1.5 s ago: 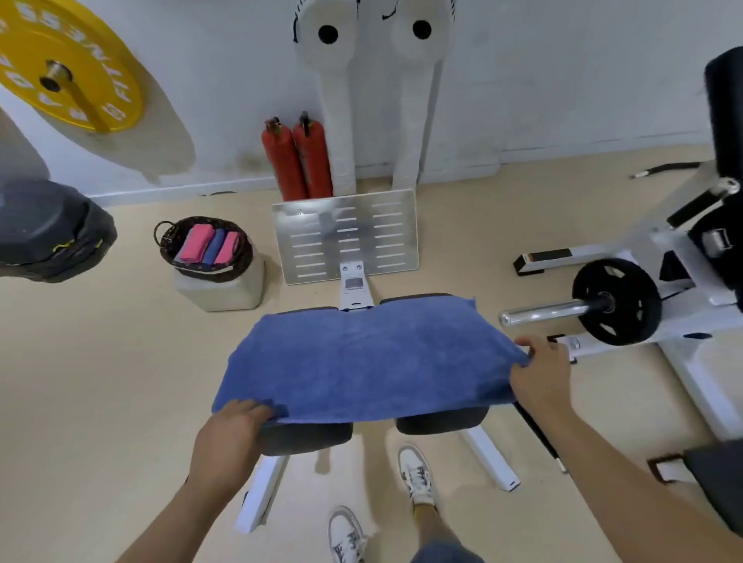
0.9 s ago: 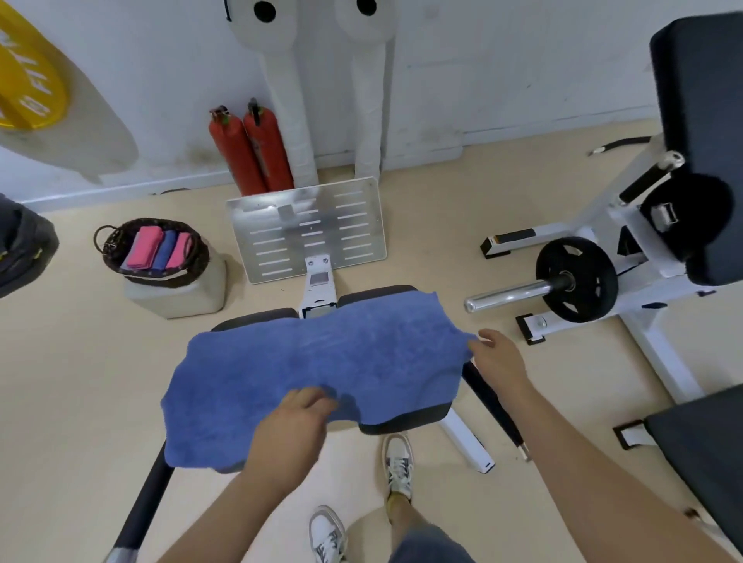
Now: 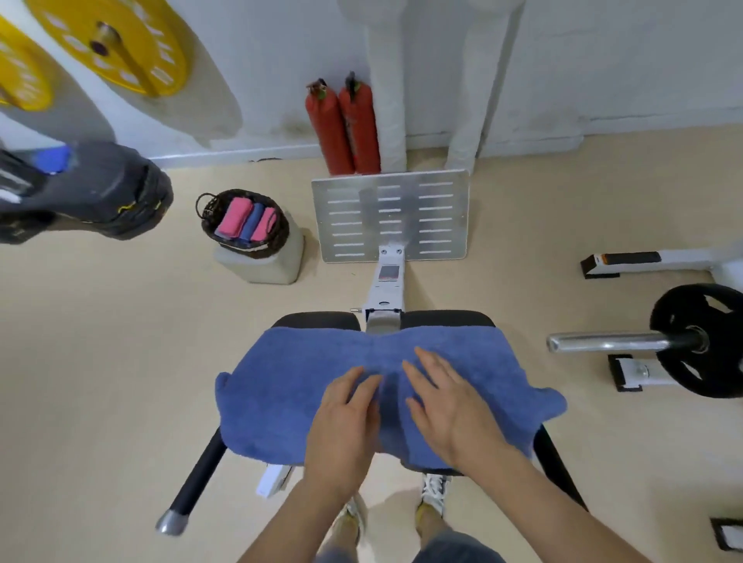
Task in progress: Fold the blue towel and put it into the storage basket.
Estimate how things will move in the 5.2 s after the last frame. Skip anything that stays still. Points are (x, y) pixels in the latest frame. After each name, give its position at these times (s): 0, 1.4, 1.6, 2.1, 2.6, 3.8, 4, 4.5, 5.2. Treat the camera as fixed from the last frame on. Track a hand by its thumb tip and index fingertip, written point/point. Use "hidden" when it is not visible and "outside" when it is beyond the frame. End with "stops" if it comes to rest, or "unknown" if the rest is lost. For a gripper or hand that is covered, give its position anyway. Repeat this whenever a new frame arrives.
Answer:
blue towel: (383, 377) (301, 395) (293, 395) (284, 398) (295, 402) (315, 404) (349, 406) (486, 413) (461, 401)
left hand: (377, 398)/(382, 379) (202, 419)/(186, 425) (179, 396)/(167, 421) (177, 403)/(170, 412) (183, 381)/(178, 393) (205, 338)/(201, 285) (281, 325)/(277, 259) (513, 329)/(527, 258) (448, 321)/(463, 316)
right hand: (414, 398)/(414, 380) (262, 326)/(261, 330) (253, 320)/(259, 328) (203, 372)/(206, 358) (179, 441)/(178, 433) (233, 443)/(242, 456) (339, 442)/(343, 436) (575, 452)/(554, 447) (512, 337)/(516, 348)

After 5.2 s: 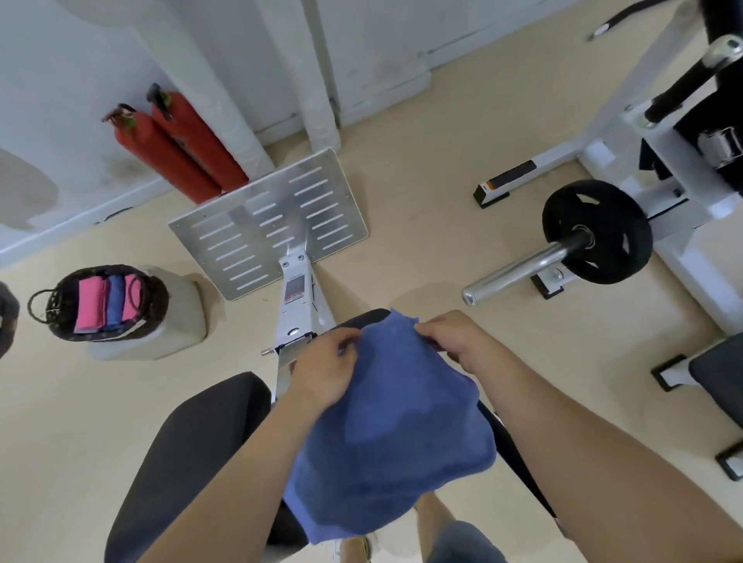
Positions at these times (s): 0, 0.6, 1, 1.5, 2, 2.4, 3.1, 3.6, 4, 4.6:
blue towel: (389, 430) (397, 405) (401, 405) (383, 408) (191, 459) outside (100, 343) (249, 476) (264, 506) (260, 504)
left hand: (343, 349)/(359, 331) (391, 300)/(396, 293) (396, 295)/(399, 292) (337, 378)/(296, 385) outside outside outside outside outside outside
right hand: (417, 331)/(423, 344) (411, 306)/(409, 307) (400, 288)/(400, 297) (410, 259)/(411, 265) (322, 206)/(319, 220) (221, 319)/(194, 338) (290, 262)/(248, 265) (397, 475)/(381, 479) (396, 497)/(411, 532) (410, 483)/(413, 504)

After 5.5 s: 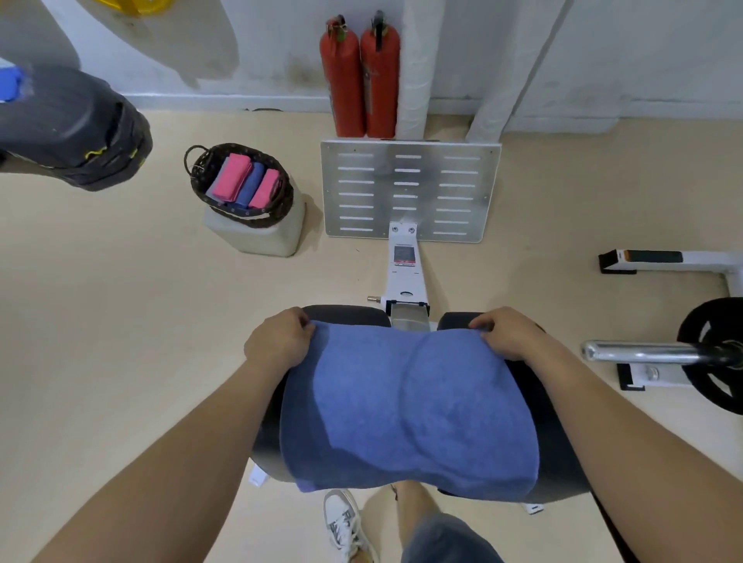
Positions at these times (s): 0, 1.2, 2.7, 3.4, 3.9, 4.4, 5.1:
blue towel: (406, 409) (407, 405) outside hidden (292, 290) (299, 382) (303, 441)
left hand: (308, 321)/(304, 324) (297, 326)/(319, 326) outside unknown
right hand: (481, 333)/(470, 326) (475, 327)/(480, 320) outside unknown

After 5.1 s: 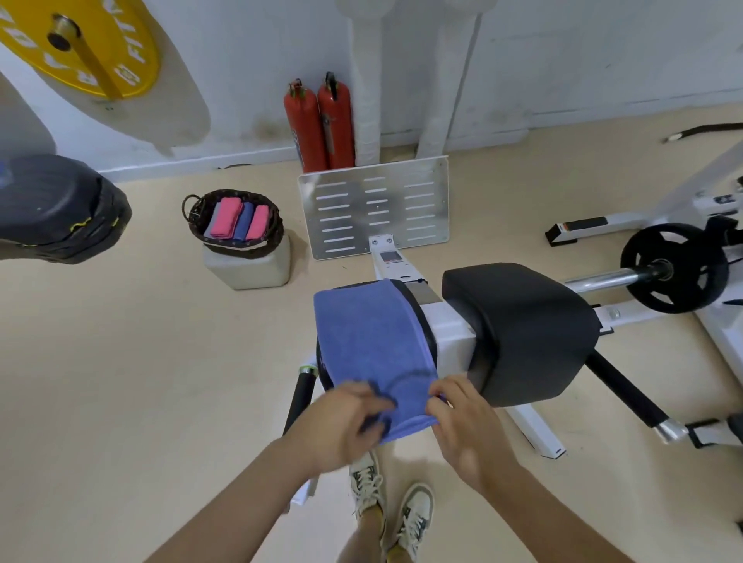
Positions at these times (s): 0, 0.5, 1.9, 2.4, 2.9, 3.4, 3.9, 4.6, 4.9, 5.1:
blue towel: (374, 354) (382, 364) (378, 372) (372, 353) (367, 342) (371, 347) (371, 346) (361, 245) (367, 312) (372, 313)
left hand: (378, 418)/(391, 408) (403, 358)/(404, 320) (364, 444)/(406, 437) (340, 352)/(345, 352) (333, 300)/(330, 307) (326, 301)/(329, 310) (337, 306)/(334, 314) (332, 265)/(337, 234) (343, 358)/(358, 328) (349, 362)/(355, 336)
right hand: (442, 424)/(436, 421) (434, 418)/(427, 407) (429, 457)/(421, 461) (396, 335)/(393, 330) (389, 294)/(383, 299) (387, 292)/(382, 295) (381, 298)/(379, 312) (402, 256)/(392, 250) (402, 346)/(396, 332) (417, 316)/(416, 306)

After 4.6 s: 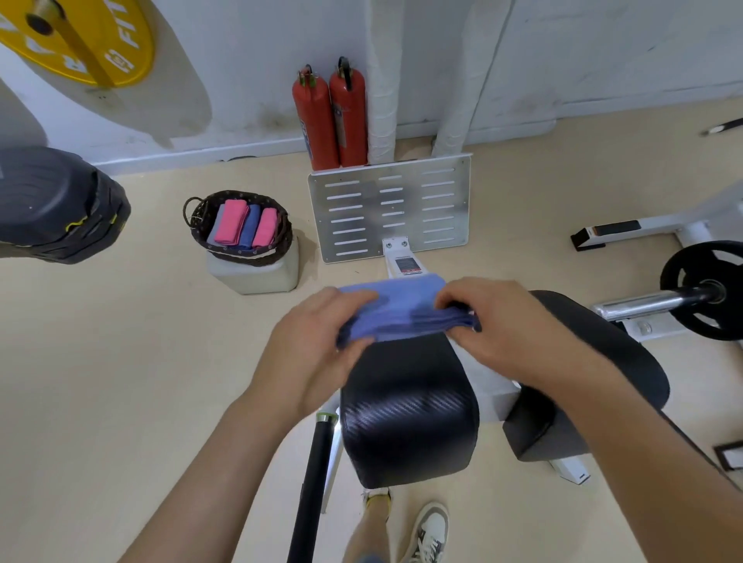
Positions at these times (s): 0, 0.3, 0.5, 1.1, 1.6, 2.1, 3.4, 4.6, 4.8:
blue towel: (401, 308) (400, 370) (406, 373) (403, 383) (399, 379) (402, 375) (405, 357) outside outside
left hand: (365, 332)/(372, 294) (372, 427)/(388, 387) (379, 430)/(385, 397) (409, 434)/(429, 408) (412, 445)/(427, 426) (378, 407)/(389, 392) (376, 376)/(384, 338) outside/(89, 550) outside
right hand: (450, 322)/(439, 315) (442, 415)/(434, 397) (461, 382)/(460, 368) (443, 383)/(436, 348) (426, 413)/(415, 391) (433, 385)/(431, 382) (417, 380)/(412, 334) outside outside

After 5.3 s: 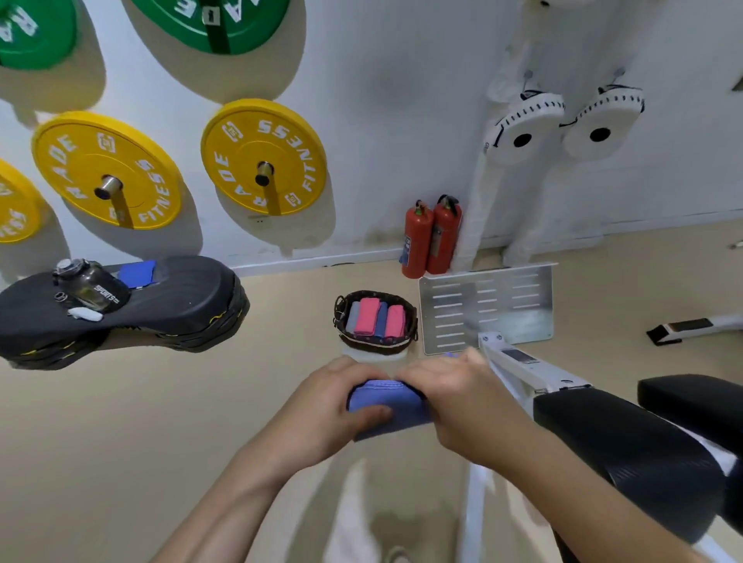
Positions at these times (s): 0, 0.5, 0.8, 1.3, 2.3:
blue towel: (389, 406) (388, 276) (393, 288) (388, 315) (387, 315)
left hand: (391, 411)/(397, 380) (374, 256)/(378, 240) (352, 277)/(363, 277) (379, 317)/(380, 302) (373, 325)/(373, 307)
right hand: (444, 410)/(401, 394) (394, 279)/(397, 278) (401, 285)/(402, 287) (395, 312)/(393, 310) (383, 317)/(389, 304)

